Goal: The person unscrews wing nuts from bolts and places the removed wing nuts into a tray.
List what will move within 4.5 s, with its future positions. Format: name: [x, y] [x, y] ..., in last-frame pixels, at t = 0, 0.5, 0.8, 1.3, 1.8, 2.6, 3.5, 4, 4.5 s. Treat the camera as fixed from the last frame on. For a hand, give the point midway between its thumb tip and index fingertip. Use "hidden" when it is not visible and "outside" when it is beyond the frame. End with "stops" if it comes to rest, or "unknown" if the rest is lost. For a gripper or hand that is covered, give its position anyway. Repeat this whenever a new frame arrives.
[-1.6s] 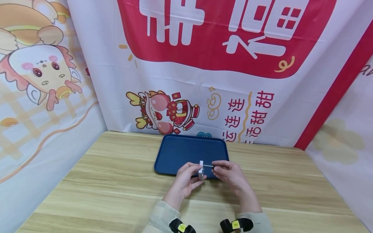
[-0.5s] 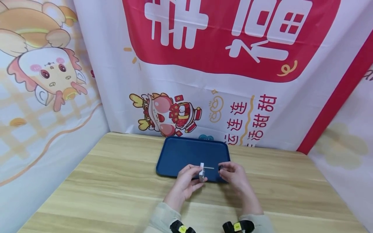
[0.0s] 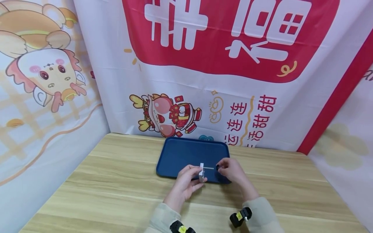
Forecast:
silver metal block with bolt: [202, 173] [202, 173] [201, 173] [201, 173] [204, 174] [208, 176] [208, 188] [206, 191] [206, 194]
left hand: [197, 167] [196, 168] [195, 167] [196, 167] [198, 169] [202, 170] [202, 182] [199, 188] [198, 190]
right hand: [216, 168] [214, 170] [213, 170] [212, 167] [206, 170] [207, 169] [205, 180] [201, 183] [201, 185]

